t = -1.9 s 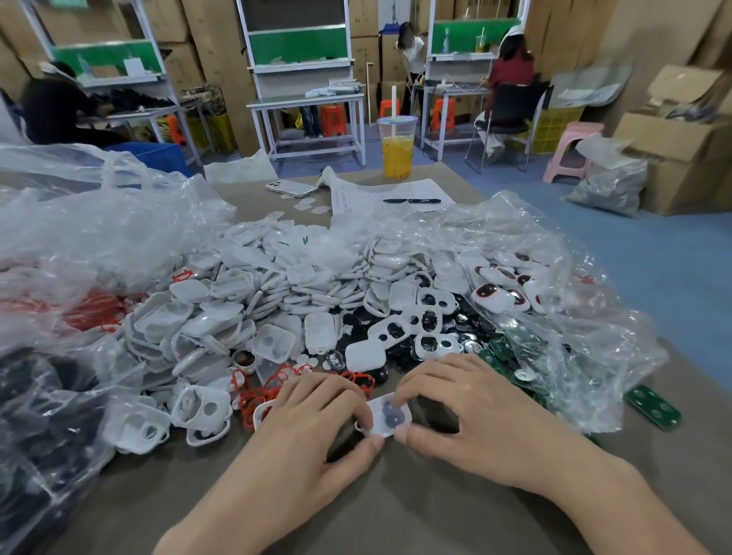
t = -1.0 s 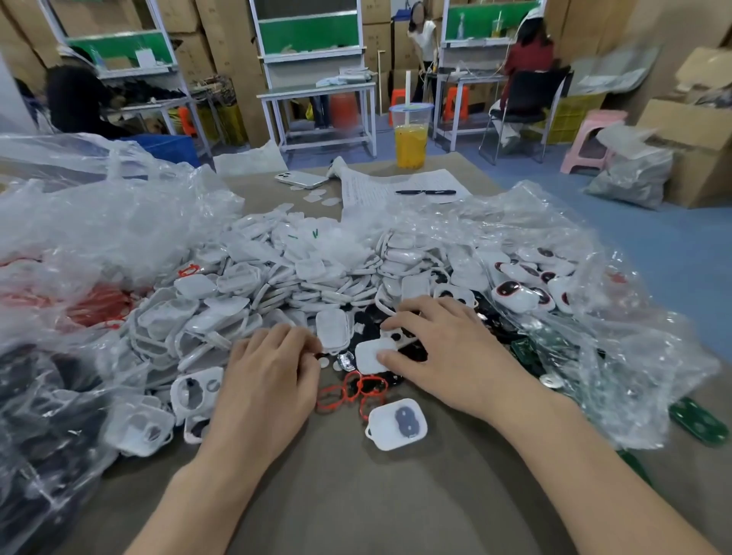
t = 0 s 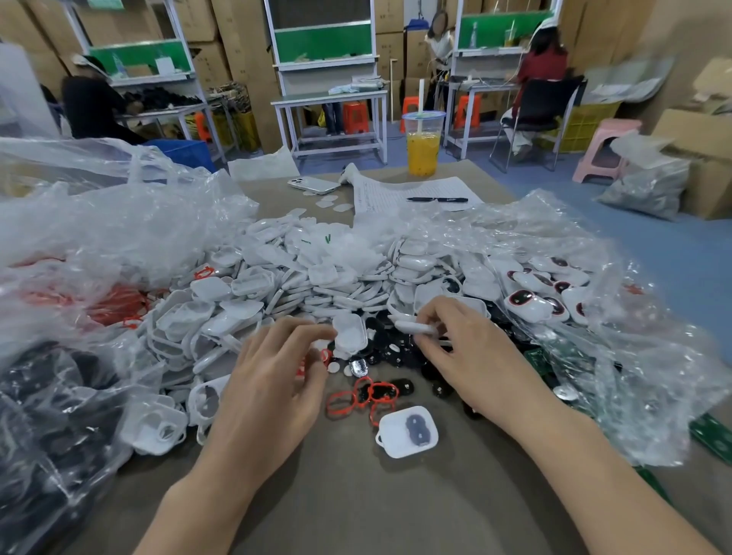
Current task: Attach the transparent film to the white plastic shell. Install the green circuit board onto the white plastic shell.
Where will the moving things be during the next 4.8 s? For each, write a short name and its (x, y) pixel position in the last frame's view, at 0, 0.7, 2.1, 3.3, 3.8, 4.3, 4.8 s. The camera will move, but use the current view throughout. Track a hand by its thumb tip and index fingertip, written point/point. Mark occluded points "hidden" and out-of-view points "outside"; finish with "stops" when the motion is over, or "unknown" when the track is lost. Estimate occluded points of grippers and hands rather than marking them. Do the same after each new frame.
green circuit board: hidden hidden hidden (398, 331) (359, 309) (354, 319) (357, 319)
white plastic cover: (412, 325) (385, 368) stops
left hand: (312, 360)/(332, 337) (320, 368)/(341, 341) (299, 371)/(326, 353) (399, 357)/(388, 322) (362, 337)/(353, 304) (362, 336)/(352, 323) (362, 339)/(354, 329)
right hand: (415, 334)/(422, 331) (466, 338)/(451, 328) (510, 335)/(504, 347) (411, 281)/(387, 280) (375, 321)/(362, 290) (372, 328)/(358, 305) (374, 331)/(362, 298)

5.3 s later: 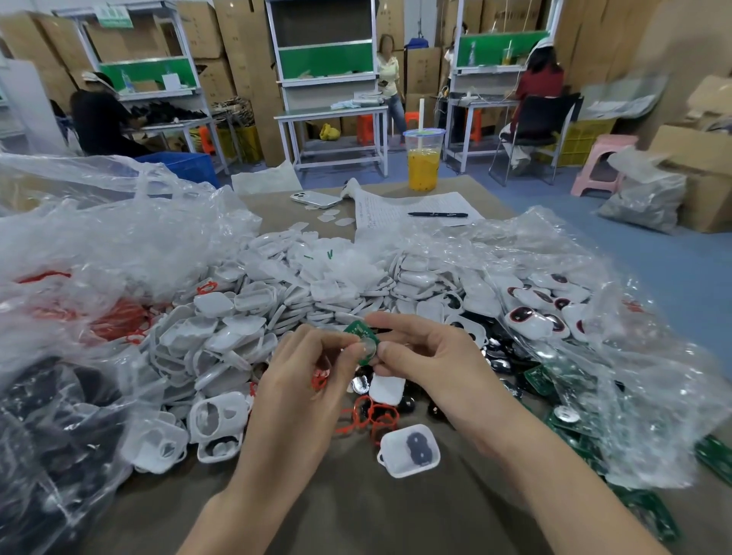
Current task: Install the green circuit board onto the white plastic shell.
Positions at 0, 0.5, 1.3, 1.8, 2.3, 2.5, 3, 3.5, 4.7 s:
green circuit board: (363, 341) (365, 349) (376, 343) (373, 344) (371, 333) (358, 331) (367, 339) (377, 349) (412, 438)
left hand: (357, 348)/(358, 344) (345, 336)/(356, 345) (377, 359)/(379, 351) (368, 347)/(371, 337) (369, 349)/(367, 338) (346, 333)/(371, 337) (359, 341)/(379, 345) (368, 350)/(390, 356) (401, 467)/(414, 441)
right hand: (380, 346)/(364, 320) (381, 339)/(363, 327) (382, 332)/(370, 329) (383, 334)/(376, 328) (383, 329)/(376, 336) (392, 319)/(379, 317) (377, 334)/(382, 334) (379, 334)/(394, 344) (420, 457)/(404, 388)

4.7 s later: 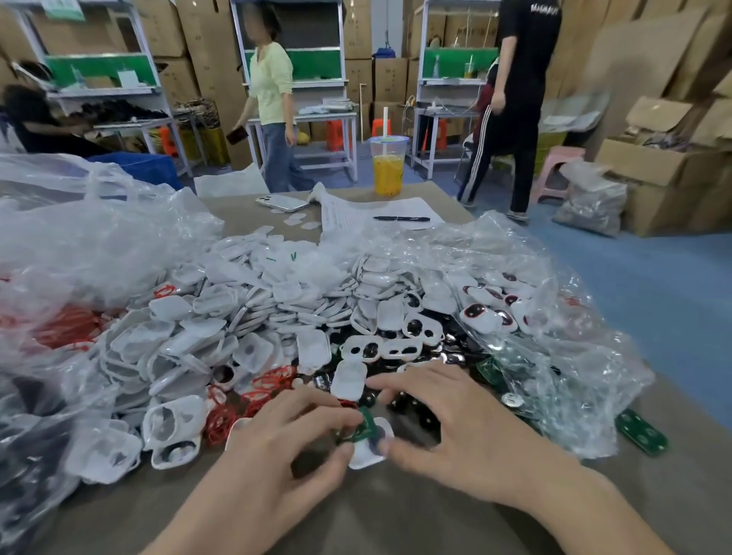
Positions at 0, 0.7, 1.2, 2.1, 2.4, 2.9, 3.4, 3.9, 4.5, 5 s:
white plastic shell with loop: (369, 444) (375, 439) (375, 439) (374, 440) (371, 441) (369, 442) (368, 442) (366, 442) (354, 413) (355, 415)
green circuit board: (366, 427) (373, 437) (376, 438) (376, 439) (374, 441) (370, 442) (369, 442) (369, 443) (357, 413) (358, 415)
left hand: (355, 455)/(368, 430) (364, 461)/(375, 451) (370, 456)/(378, 446) (372, 458)/(380, 449) (366, 456)/(377, 448) (350, 446)/(360, 445) (346, 444)/(355, 455) (365, 468)/(367, 444) (347, 442)/(350, 408) (350, 435)/(352, 412)
right hand: (374, 445)/(360, 380) (373, 456)/(357, 384) (374, 459)/(355, 385) (374, 465)/(366, 426) (377, 464)/(367, 434) (376, 465)/(363, 431) (377, 465)/(360, 438) (377, 468)/(363, 445) (370, 431)/(364, 409) (363, 409)/(353, 383)

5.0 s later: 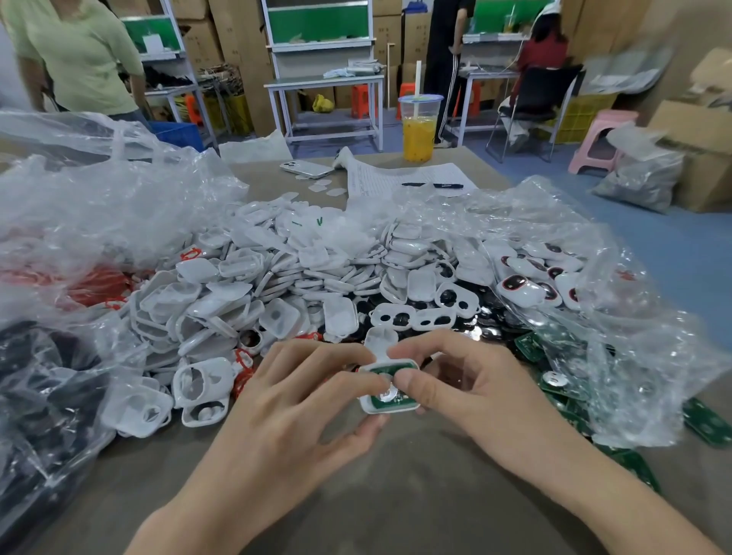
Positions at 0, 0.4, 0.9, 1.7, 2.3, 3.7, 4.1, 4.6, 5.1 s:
white plastic shell with loop: (389, 387) (395, 358) (367, 310) (373, 319) (372, 316) (374, 330) stops
green circuit board: (391, 387) (399, 359) (370, 310) (374, 316) hidden (377, 330) stops
left hand: (382, 406)/(383, 384) (376, 366)/(367, 332) (360, 302)/(365, 294) (371, 313)/(369, 299) (363, 321)/(366, 319) (385, 350)/(379, 333) (386, 349)/(373, 333) (385, 351)/(369, 335) (383, 356)/(360, 296)
right hand: (396, 381)/(387, 353) (410, 351)/(400, 330) (373, 309)/(375, 288) (378, 319)/(382, 304) (388, 326)/(399, 325) (389, 325)/(380, 302) (381, 327)/(385, 302) (396, 325)/(384, 300) (399, 324)/(384, 299)

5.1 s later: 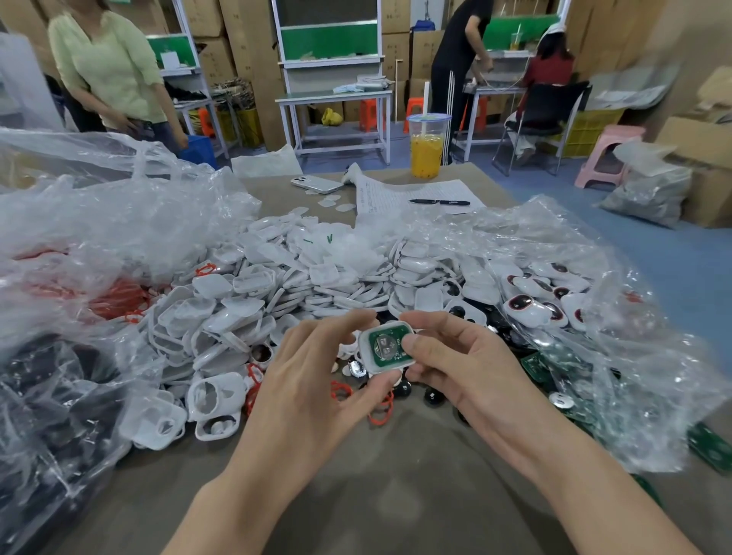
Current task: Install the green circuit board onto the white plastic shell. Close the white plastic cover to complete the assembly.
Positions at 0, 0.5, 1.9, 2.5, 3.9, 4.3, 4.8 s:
white plastic shell with loop: (388, 347) (387, 350) (395, 359) (393, 357) (392, 421) (391, 430) (391, 430)
green circuit board: (390, 346) (392, 350) (397, 358) (397, 356) (394, 421) (394, 430) (394, 430)
left hand: (392, 376)/(371, 317) (391, 370)/(385, 347) (409, 386)/(388, 318) (399, 373)/(388, 341) (378, 403)/(379, 403) (359, 401)/(370, 391) (350, 393)/(360, 379)
right hand: (408, 345)/(393, 320) (397, 347)/(393, 326) (392, 354)/(390, 337) (390, 349)/(388, 332) (417, 342)/(396, 340) (427, 367)/(395, 381) (423, 380)/(394, 405)

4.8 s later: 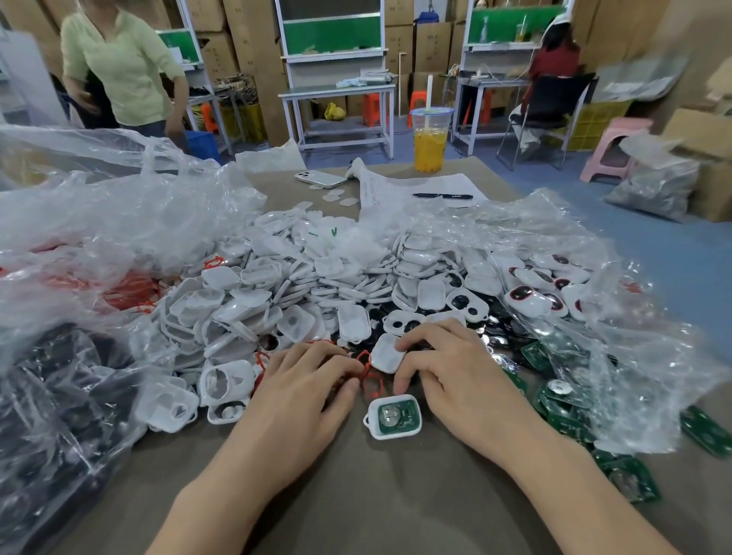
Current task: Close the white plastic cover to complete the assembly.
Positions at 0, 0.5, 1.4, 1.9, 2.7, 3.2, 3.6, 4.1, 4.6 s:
white plastic cover: (389, 354) (387, 354) (387, 348) (386, 350) (374, 328) (375, 331) (372, 336) (373, 341) (374, 348)
left hand: (355, 379)/(364, 367) (348, 354)/(351, 343) (387, 357)/(374, 345) (382, 356)/(374, 352) (361, 337)/(359, 339) (365, 339)/(363, 345) (374, 335)/(385, 328) (381, 351)/(366, 340) (360, 347)/(374, 333)
right hand: (426, 367)/(397, 391) (400, 355)/(392, 342) (391, 350)/(395, 326) (401, 342)/(401, 342) (394, 326)/(392, 319) (393, 329)/(399, 323) (386, 352)/(391, 346) (385, 344)/(385, 330) (394, 339)/(380, 313)

